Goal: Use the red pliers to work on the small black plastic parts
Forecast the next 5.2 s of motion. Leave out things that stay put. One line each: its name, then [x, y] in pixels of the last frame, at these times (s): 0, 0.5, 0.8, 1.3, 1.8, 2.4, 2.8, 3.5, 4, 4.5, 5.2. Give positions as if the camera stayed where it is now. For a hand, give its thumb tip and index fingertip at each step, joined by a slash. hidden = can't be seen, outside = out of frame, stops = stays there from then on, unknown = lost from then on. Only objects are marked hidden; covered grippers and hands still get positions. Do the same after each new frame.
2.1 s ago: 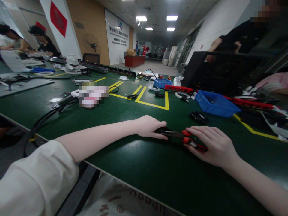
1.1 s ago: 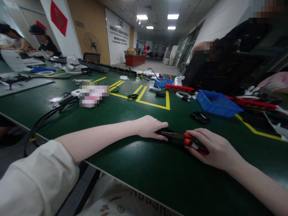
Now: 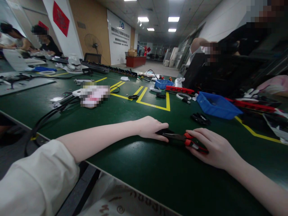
right hand: [190, 144]/[185, 132] [192, 141]/[190, 126] [193, 140]/[190, 127] [189, 143]/[185, 130] [189, 142]/[186, 131] [190, 141]/[189, 130] [189, 142]/[186, 129] [190, 142]/[187, 129] [190, 144]/[185, 132] stops

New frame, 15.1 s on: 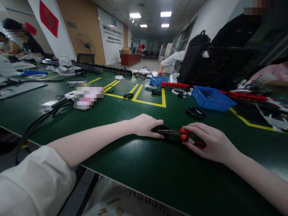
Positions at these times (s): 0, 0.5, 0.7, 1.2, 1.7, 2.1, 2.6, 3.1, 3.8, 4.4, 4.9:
right hand: [186, 140]/[182, 129] [186, 140]/[183, 130] [187, 140]/[182, 129] [188, 138]/[182, 129] [191, 136]/[180, 126] [191, 134]/[183, 127] [192, 134]/[183, 127] [188, 135]/[181, 128] stops

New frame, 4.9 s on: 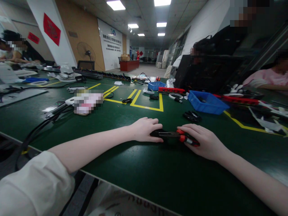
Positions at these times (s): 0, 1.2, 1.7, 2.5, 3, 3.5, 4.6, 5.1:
red-handled needle-nose pliers: [180, 135] [180, 128] [178, 129] [177, 136] [177, 133] [179, 131] [180, 134] [181, 134]
right hand: [185, 139]/[176, 129] [181, 135]/[180, 126] [180, 136]/[179, 125] [181, 140]/[178, 128] [182, 137]/[180, 126] [188, 134]/[180, 122] [188, 135]/[180, 129] [187, 136]/[181, 130]

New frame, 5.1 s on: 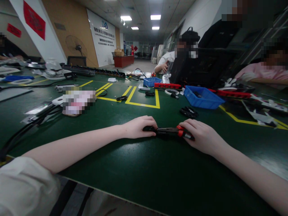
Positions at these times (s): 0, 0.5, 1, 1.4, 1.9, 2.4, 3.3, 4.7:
right hand: [184, 133]/[179, 127] [184, 133]/[178, 127] [183, 134]/[178, 128] [184, 134]/[178, 128] [184, 134]/[178, 128] [184, 135]/[177, 128] [177, 139]/[177, 130] [177, 138]/[177, 129]

